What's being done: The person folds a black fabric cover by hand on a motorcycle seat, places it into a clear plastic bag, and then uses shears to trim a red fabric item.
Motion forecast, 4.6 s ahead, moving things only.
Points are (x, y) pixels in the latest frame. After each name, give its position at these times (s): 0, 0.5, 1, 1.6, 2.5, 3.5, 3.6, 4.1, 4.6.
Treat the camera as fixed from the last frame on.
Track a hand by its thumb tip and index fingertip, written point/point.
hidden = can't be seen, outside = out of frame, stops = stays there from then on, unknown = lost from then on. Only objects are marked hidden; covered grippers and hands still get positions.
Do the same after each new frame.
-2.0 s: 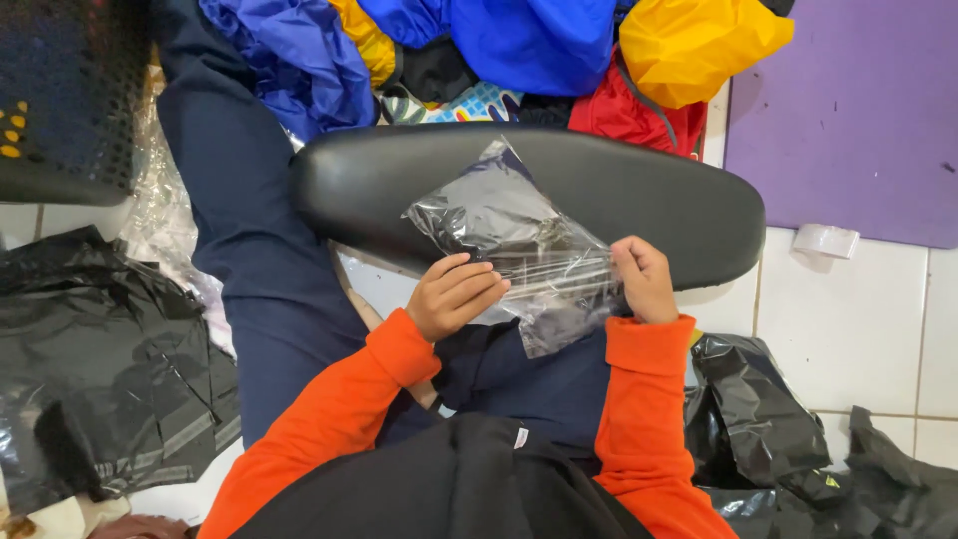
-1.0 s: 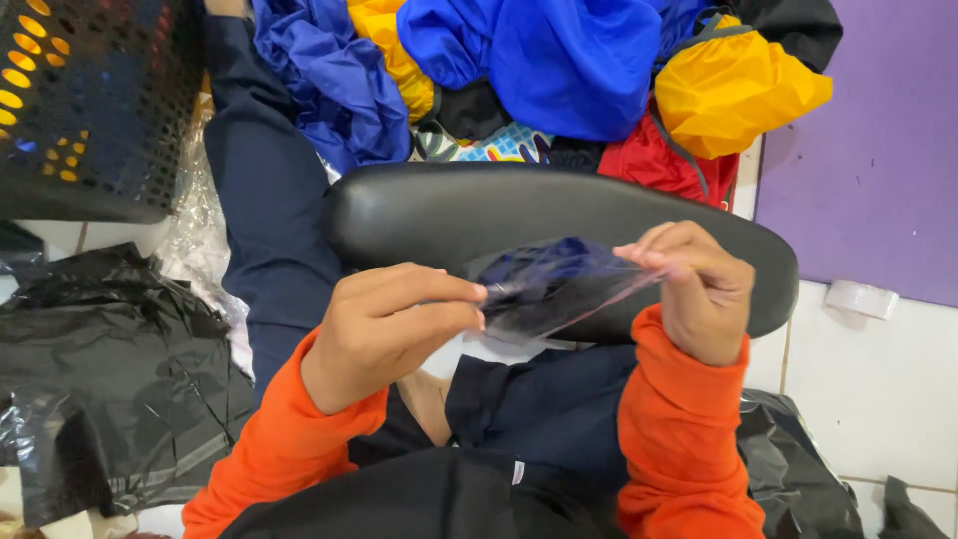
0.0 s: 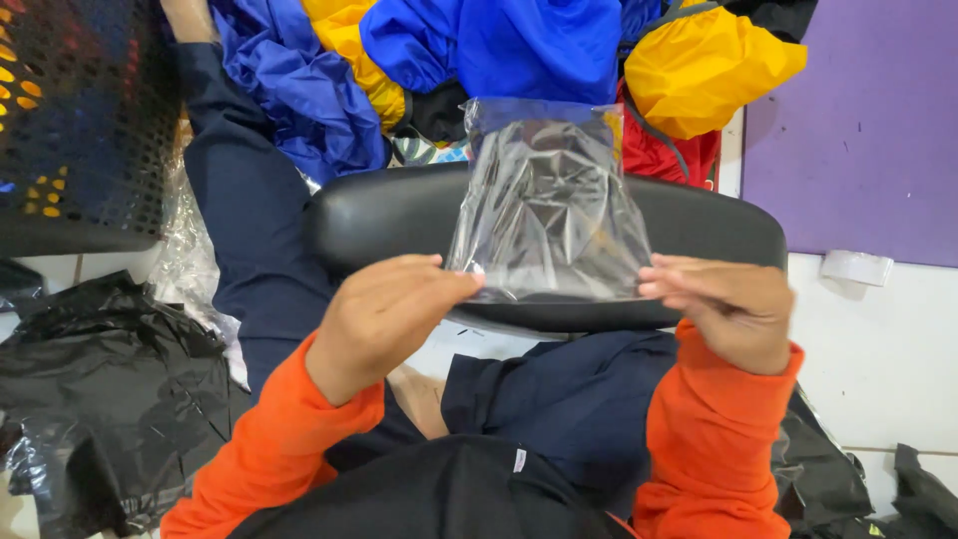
clear plastic bag with folded black cover: (546, 207) (531, 264) (523, 267) (522, 248) (511, 232) (505, 235) (503, 234) (509, 238) (551, 229)
black plastic mailer bag: hidden hidden hidden hidden hidden hidden (146, 379) (144, 342) (477, 200)
left hand: (458, 288)/(471, 280) (463, 343)/(484, 311) (477, 290)/(491, 280) (470, 272)/(479, 269) (530, 265)/(530, 220) (185, 344)/(123, 357) (183, 387)/(130, 397) (167, 362)/(169, 363) (531, 252)/(526, 250)
right hand: (662, 304)/(666, 284) (613, 314)/(621, 285) (570, 300)/(551, 285) (581, 270)/(554, 276) (519, 266)/(532, 218) (507, 254)/(526, 208) (505, 253)/(524, 209) (508, 252)/(526, 209) (515, 258)/(532, 225)

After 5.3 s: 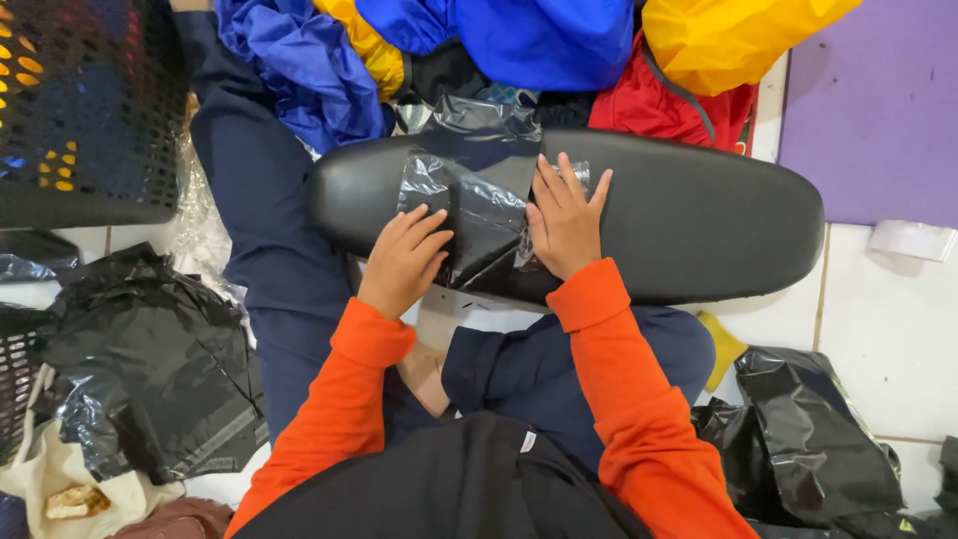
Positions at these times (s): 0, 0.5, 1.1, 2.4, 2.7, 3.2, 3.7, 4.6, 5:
clear plastic bag with folded black cover: (542, 225) (539, 242) (543, 234) (588, 207) (602, 209) (571, 212) (530, 279) (487, 326) (494, 335)
black plastic mailer bag: (472, 202) (472, 189) (471, 185) (468, 194) (466, 196) (458, 188) (437, 173) (436, 195) (473, 218)
left hand: (443, 250)/(449, 230) (445, 233)/(437, 195) (451, 195)/(425, 152) (461, 228)/(455, 220) (462, 223)/(454, 222) (447, 217)/(443, 218) (447, 219)/(448, 225) (463, 265)/(487, 243) (454, 282)/(490, 266)
right hand: (527, 202)/(529, 174) (536, 199)/(556, 164) (543, 198)/(573, 150) (590, 211)/(604, 184) (648, 179)/(630, 176) (606, 173)/(592, 163) (557, 264)/(566, 242) (499, 294)/(497, 277) (512, 285)/(513, 277)

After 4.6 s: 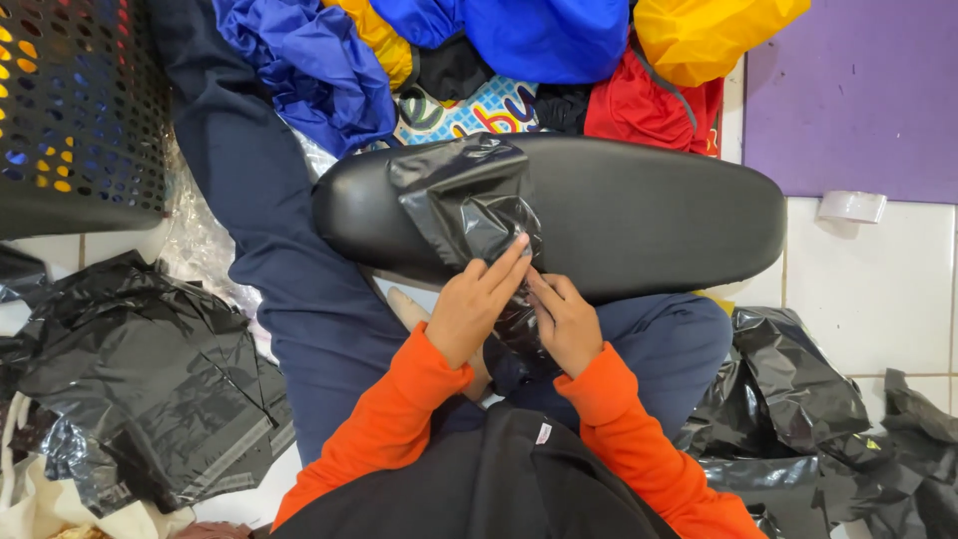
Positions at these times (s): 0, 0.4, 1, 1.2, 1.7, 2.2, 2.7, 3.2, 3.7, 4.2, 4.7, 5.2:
clear plastic bag with folded black cover: (521, 329) (533, 338) (538, 347) (533, 360) (538, 331) (537, 290) (528, 321) (523, 294) (541, 276) (545, 288) (547, 277) (542, 285)
black plastic mailer bag: (472, 207) (514, 227) (519, 236) (506, 256) (519, 226) (534, 188) (513, 195) (487, 184) (465, 193) (434, 192) stops
left hand: (499, 273)/(528, 250) (509, 291)/(545, 272) (492, 330)/(430, 291) (492, 306)/(474, 263) (514, 282)/(506, 250) (523, 233)/(505, 186) (499, 277)/(483, 255) (470, 274)/(474, 262) (487, 284)/(511, 294) (502, 254)/(503, 228) (529, 241)/(508, 220) (502, 232)/(505, 224)
right hand: (530, 297)/(526, 281) (546, 288)/(547, 281) (573, 297)/(576, 281) (555, 311)/(567, 299) (562, 283)/(580, 268) (567, 241)/(580, 237) (561, 275)/(569, 276) (611, 299)/(569, 273) (552, 277)/(548, 271) (572, 279)/(548, 274) (531, 309)/(604, 255) (543, 296)/(564, 256)

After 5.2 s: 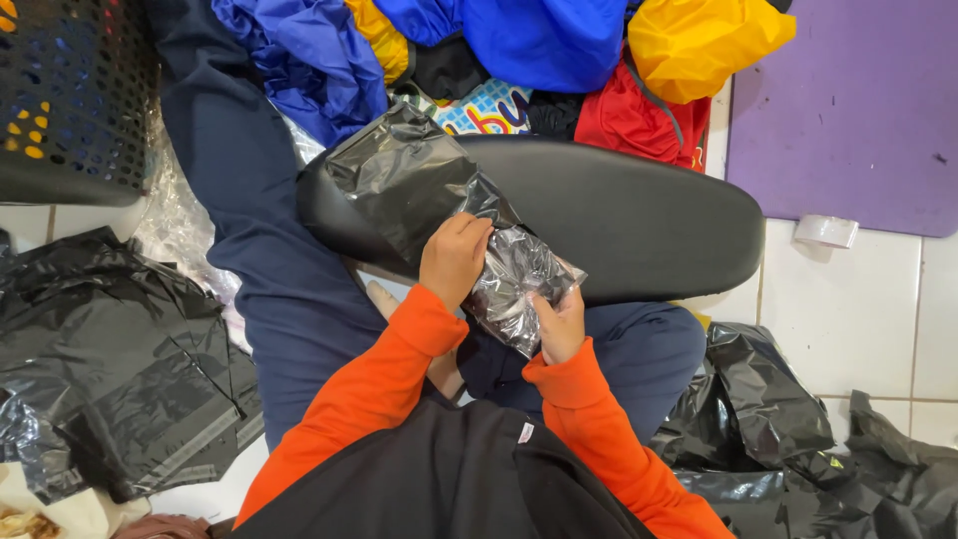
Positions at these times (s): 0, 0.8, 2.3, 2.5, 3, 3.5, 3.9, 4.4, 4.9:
black plastic mailer bag: (419, 183) (456, 193) (508, 204) (518, 195) (509, 221) (505, 232) (505, 242) (507, 231) (503, 238)
left hand: (489, 230)/(493, 222) (524, 251)/(535, 243) (504, 341)/(495, 304) (498, 320)/(485, 299) (489, 329)/(491, 327) (449, 333)/(431, 266) (458, 284)/(494, 287) (451, 300)/(476, 277) (462, 244)/(449, 275)
right hand: (524, 298)/(547, 260) (530, 281)/(548, 261) (521, 278)/(522, 296) (524, 270)/(525, 279) (523, 268)/(521, 277) (493, 345)/(480, 321) (541, 309)/(517, 297) (552, 289)/(528, 281) (550, 260)/(551, 293)

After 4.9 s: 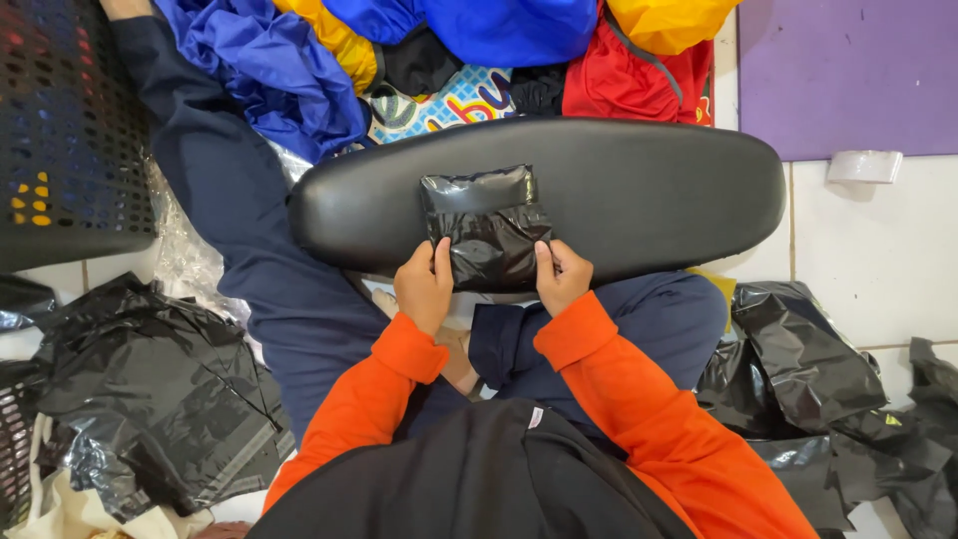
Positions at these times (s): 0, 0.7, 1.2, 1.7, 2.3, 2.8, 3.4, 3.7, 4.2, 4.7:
black plastic mailer bag: (486, 228) (493, 185) (499, 188) (506, 213) (596, 328) (696, 376) hidden hidden hidden hidden
red fabric cover with gray trim: (636, 78) (636, 78) (636, 78) (636, 78) (636, 78) (636, 78) (636, 78) (636, 78) (649, 156) (588, 217)
left hand: (444, 241)/(438, 273) (475, 225)/(493, 184) (481, 229)/(498, 182) (479, 225)/(495, 191) (564, 331)/(552, 299) (607, 356)/(614, 326) (535, 280)/(539, 266) (527, 262)/(528, 234) (509, 262)/(516, 235) (554, 298)/(538, 245)
right hand: (540, 242)/(546, 275) (475, 245)/(476, 201) (482, 247)/(481, 202) (491, 284)/(483, 207) (638, 344)/(653, 314) (709, 391)/(732, 377) (890, 462)/outside (633, 247)/(639, 227) (612, 169)/(630, 156) (515, 321)/(516, 304)

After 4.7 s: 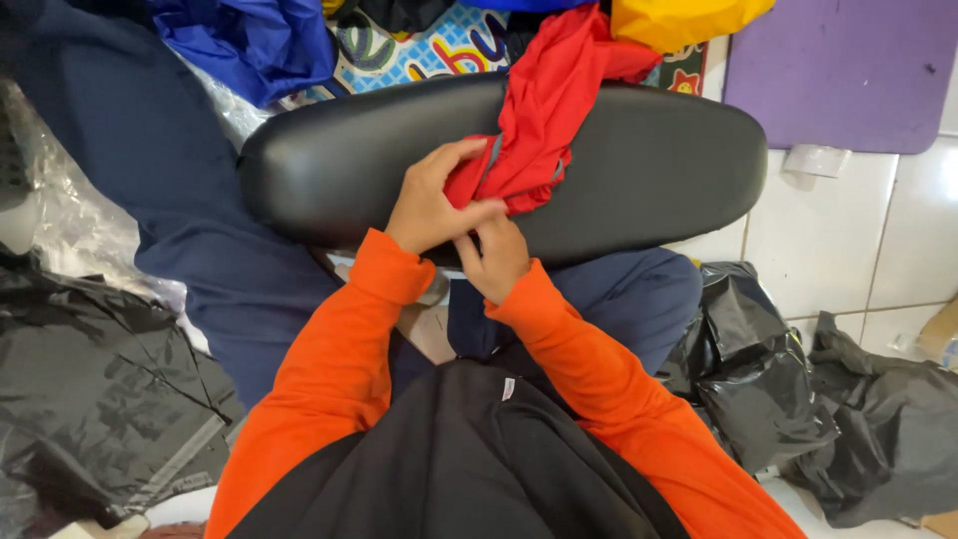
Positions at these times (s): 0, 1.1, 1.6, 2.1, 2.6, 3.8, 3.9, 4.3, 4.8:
red fabric cover with gray trim: (546, 112) (530, 105) (553, 142) (580, 177) (623, 329) (591, 421) (595, 441) (580, 514) outside
left hand: (501, 207)/(486, 142) (513, 228)/(512, 208) (477, 248)/(498, 241) (536, 288)/(537, 254) (564, 461)/(561, 454) (567, 440)/(579, 363) (578, 466)/(592, 386) outside/(570, 504) outside
right hand: (455, 232)/(456, 213) (559, 188)/(563, 183) (763, 220)/(783, 224) (651, 241)/(664, 213) (714, 250)/(709, 241) (652, 287)/(654, 274) (648, 285)/(650, 273) (659, 259)/(659, 249) outside

